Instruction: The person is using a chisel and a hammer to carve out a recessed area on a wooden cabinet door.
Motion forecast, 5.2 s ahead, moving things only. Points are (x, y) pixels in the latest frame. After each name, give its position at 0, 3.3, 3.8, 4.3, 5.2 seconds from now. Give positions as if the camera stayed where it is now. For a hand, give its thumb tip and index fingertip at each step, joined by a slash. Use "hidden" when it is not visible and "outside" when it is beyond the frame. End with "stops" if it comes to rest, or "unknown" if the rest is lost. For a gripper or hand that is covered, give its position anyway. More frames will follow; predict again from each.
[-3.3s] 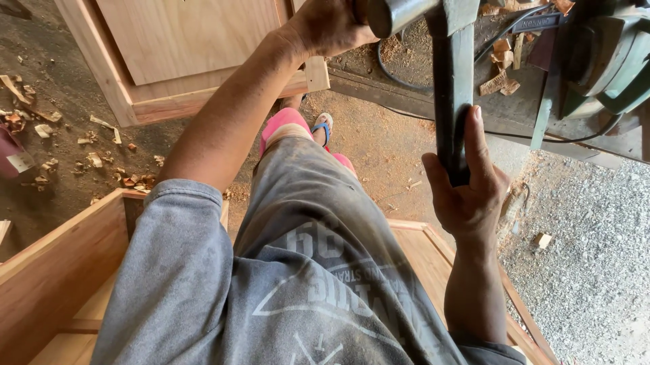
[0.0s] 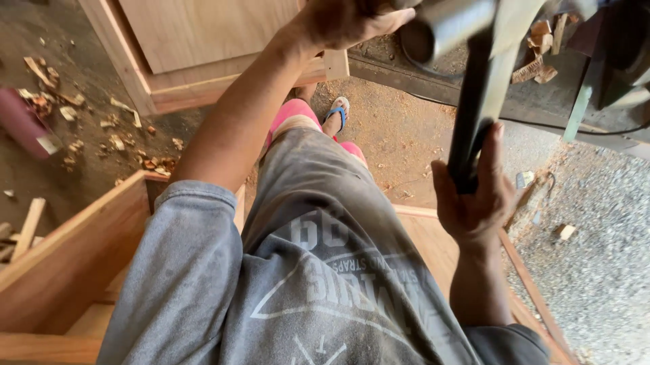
steel hammer with black handle: (486, 79) (459, 78) (494, 79) (461, 72) (422, 64)
wooden-handled chisel: hidden hidden hidden (375, 28) (355, 31)
right hand: (435, 162)/(491, 124) (436, 161)/(485, 116) (457, 154)/(521, 121) (445, 155)/(492, 119) (429, 155)/(457, 100)

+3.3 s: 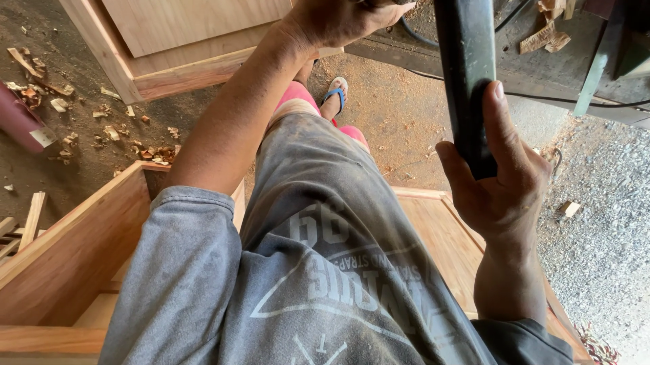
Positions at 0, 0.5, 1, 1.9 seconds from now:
steel hammer with black handle: (467, 51) (509, 50) (470, 43) (425, 36)
wooden-handled chisel: hidden hidden outside (350, 3)
right hand: (441, 145)/(497, 94) (464, 137)/(539, 98) (452, 139)/(506, 97) (434, 138)/(465, 76)

